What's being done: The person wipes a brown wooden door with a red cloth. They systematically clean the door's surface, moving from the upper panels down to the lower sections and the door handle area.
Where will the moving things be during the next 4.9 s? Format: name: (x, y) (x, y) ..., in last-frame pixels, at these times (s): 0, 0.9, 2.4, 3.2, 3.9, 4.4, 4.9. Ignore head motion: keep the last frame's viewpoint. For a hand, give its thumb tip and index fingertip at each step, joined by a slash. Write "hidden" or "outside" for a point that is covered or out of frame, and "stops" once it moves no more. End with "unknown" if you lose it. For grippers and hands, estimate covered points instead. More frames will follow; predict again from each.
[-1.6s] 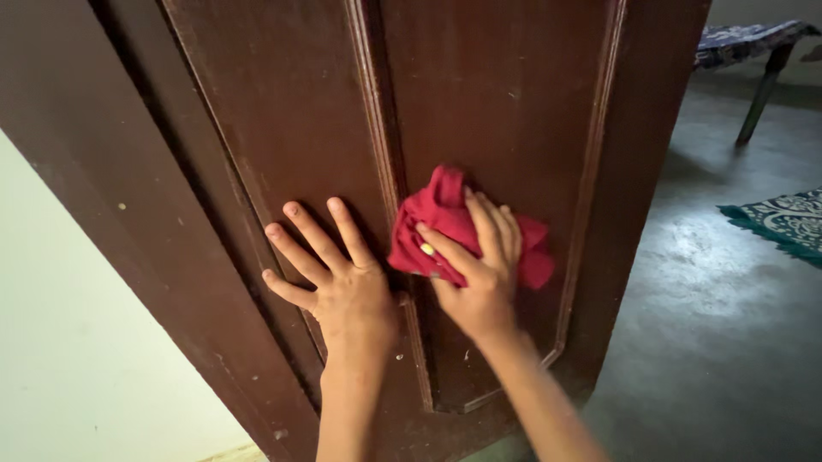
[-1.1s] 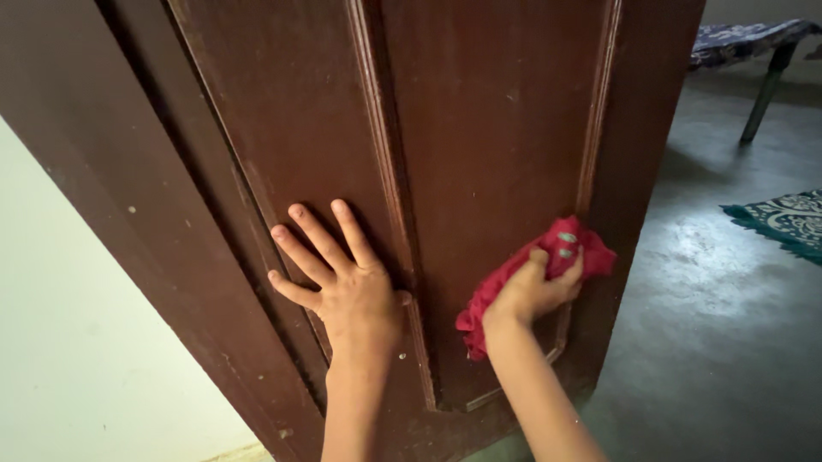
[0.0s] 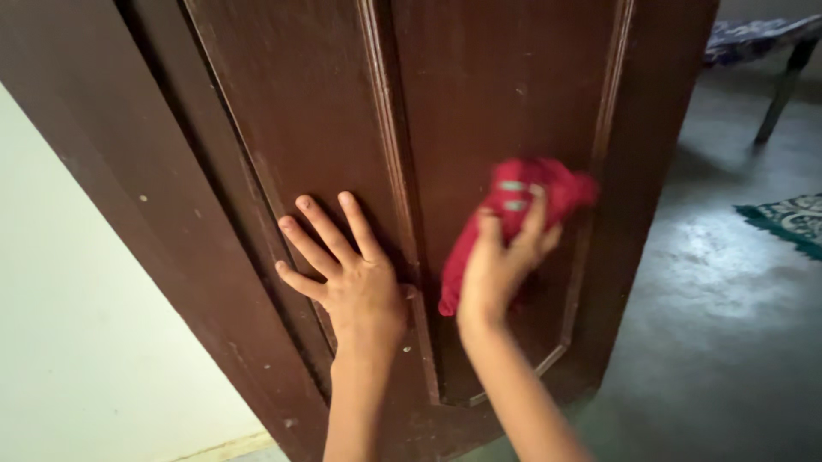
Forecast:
red cloth: (514, 218) (546, 255) (397, 204) (533, 189) (408, 194) outside outside
left hand: (409, 292)/(340, 201) (376, 277)/(325, 187) (369, 250)/(331, 191) (343, 266)/(318, 184) (396, 190)/(330, 139) outside outside
right hand: (486, 214)/(541, 188) (528, 241)/(573, 224) (387, 244)/(348, 197) (518, 177)/(581, 144) (391, 214)/(411, 155) outside outside

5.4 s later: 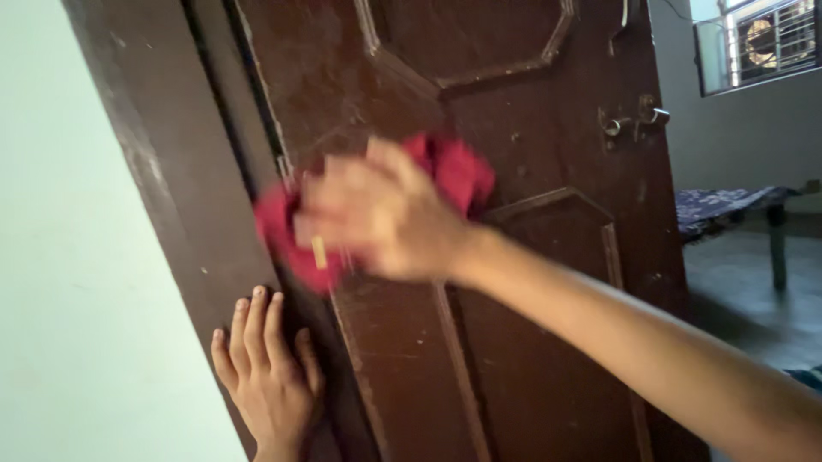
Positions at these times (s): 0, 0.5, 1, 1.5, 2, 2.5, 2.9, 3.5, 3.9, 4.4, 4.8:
red cloth: (366, 205) (365, 274) (379, 306) (383, 284) (349, 181) (351, 169) (356, 268) (274, 40) (280, 104) (263, 59) (261, 57)
left hand: (299, 328)/(271, 295) (300, 318)/(232, 292) (306, 310)/(257, 293) (275, 330)/(267, 299) (318, 333)/(267, 319) (320, 335)/(265, 313) (320, 337)/(278, 318) (255, 185)/(188, 154) (281, 171)/(202, 107) (297, 161)/(182, 92) (269, 141)/(154, 82)
right hand: (344, 236)/(297, 227) (360, 313)/(311, 335) (372, 372)/(340, 370) (384, 370)/(360, 353) (332, 259)/(327, 251) (317, 243)/(306, 234) (351, 334)/(330, 331) (242, 80)/(199, 30) (259, 164)/(198, 124) (235, 81)/(140, 38) (228, 100)/(156, 63)

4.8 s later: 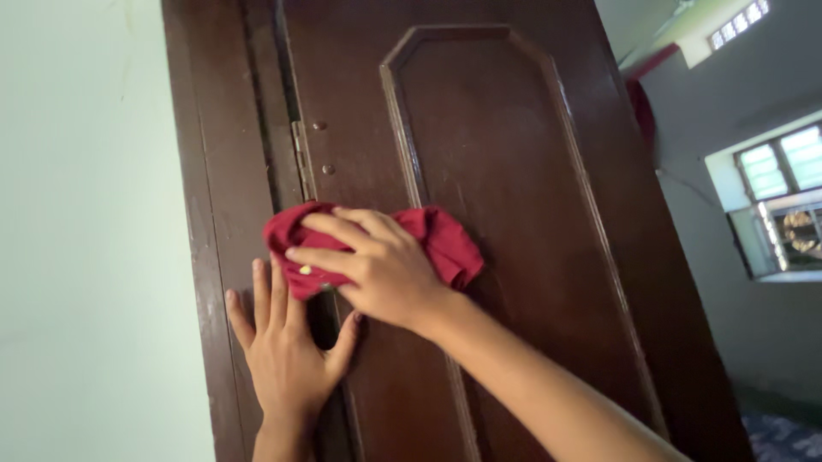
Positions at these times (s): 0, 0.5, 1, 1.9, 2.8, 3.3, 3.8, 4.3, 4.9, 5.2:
red cloth: (366, 248) (352, 191) (439, 82) (394, 142) (487, 441) (466, 396) (467, 384) (467, 353) outside (497, 447)
left hand: (357, 308)/(289, 259) (361, 288)/(301, 234) (369, 129)/(301, 102) (320, 122)/(269, 78) (393, 362)/(371, 310) (389, 379)/(361, 327) (398, 421)/(368, 366) (402, 425)/(373, 372) (402, 442)/(373, 388) (402, 454)/(393, 380)
right hand: (335, 274)/(295, 252) (304, 209)/(269, 173) (402, 81)/(386, 21) (355, 151)/(328, 104) (468, 449)/(452, 409) (436, 420)/(419, 387) (436, 399)/(417, 373) (436, 373)/(416, 347) outside outside/(436, 455)

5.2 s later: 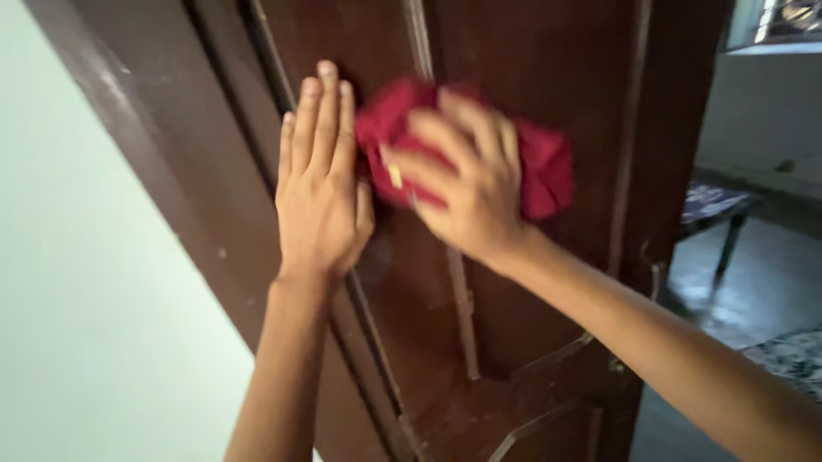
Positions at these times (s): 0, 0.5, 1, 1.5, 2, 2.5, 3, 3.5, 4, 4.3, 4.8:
red cloth: (456, 151) (421, 137) (423, 181) (439, 245) (420, 223) (413, 124) (416, 177) (443, 321) (455, 332) (439, 263) (547, 309)
left hand: (362, 166)/(341, 83) (324, 166)/(316, 85) (314, 180)/(304, 113) (332, 165)/(306, 103) (320, 162)/(292, 110) (339, 180)/(315, 131) (352, 212)/(342, 163) (351, 209)/(341, 161) (355, 211)/(346, 162) (361, 208)/(350, 159) (387, 209)/(377, 158)
right hand: (414, 186)/(395, 165) (366, 193)/(346, 191) (373, 229)/(355, 227) (390, 278)/(375, 271) (396, 247)/(385, 208) (390, 145)/(394, 101) (395, 199)/(395, 155) (411, 331)/(404, 312) (433, 345)/(417, 326) (419, 290)/(415, 257) (530, 314)/(547, 283)

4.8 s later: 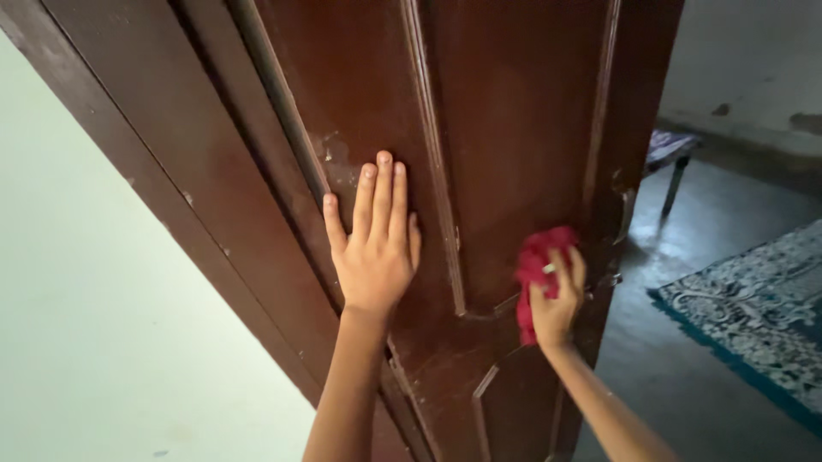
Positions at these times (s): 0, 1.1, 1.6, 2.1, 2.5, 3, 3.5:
red cloth: (545, 276) (476, 316) (517, 304) (530, 312) (493, 162) (508, 250) (510, 99)
left hand: (408, 212)/(397, 165) (420, 336)/(422, 282) (424, 341)/(422, 293) (399, 371)/(398, 321) (400, 374)/(383, 303) (446, 178)/(415, 108) (457, 205)/(425, 148)
right hand: (529, 282)/(544, 253) (467, 343)/(443, 342) (497, 338)/(479, 327) (525, 339)/(503, 345) (479, 171)/(469, 148) (500, 261)/(485, 243) (503, 111)/(506, 65)

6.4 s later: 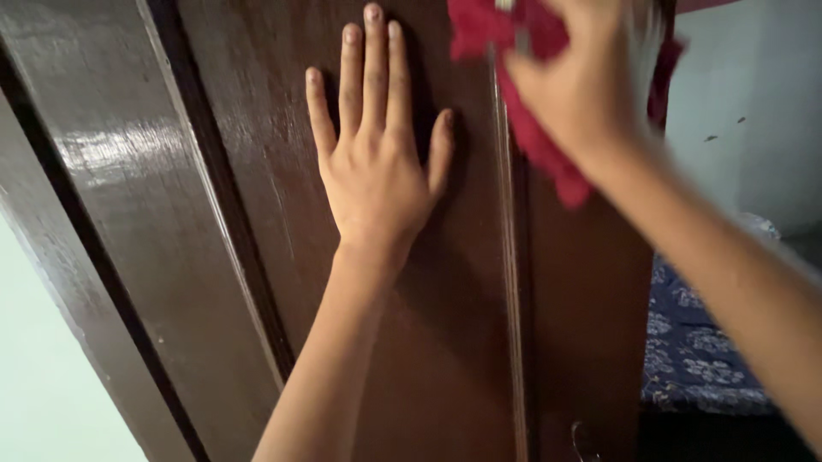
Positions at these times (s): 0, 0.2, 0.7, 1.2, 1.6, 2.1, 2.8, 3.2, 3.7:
red cloth: (552, 64) (538, 188) (589, 65) (614, 242) (631, 185) (648, 170) (663, 274) (641, 196) (652, 236)
left hand: (445, 108)/(386, 28) (442, 115)/(384, 35) (524, 160)/(489, 86) (543, 249)/(496, 172) (546, 258)/(500, 185) (537, 253)/(498, 183) (538, 248)/(494, 180) (532, 246)/(488, 179) (531, 248)/(488, 182)
right hand: (509, 44)/outside (484, 213)/(492, 169) (571, 71)/(552, 14) (576, 253)/(582, 229) (595, 187)/(647, 128) (627, 138)/(681, 83) (640, 213)/(643, 206) (632, 143)/(643, 130) (627, 186)/(633, 174)

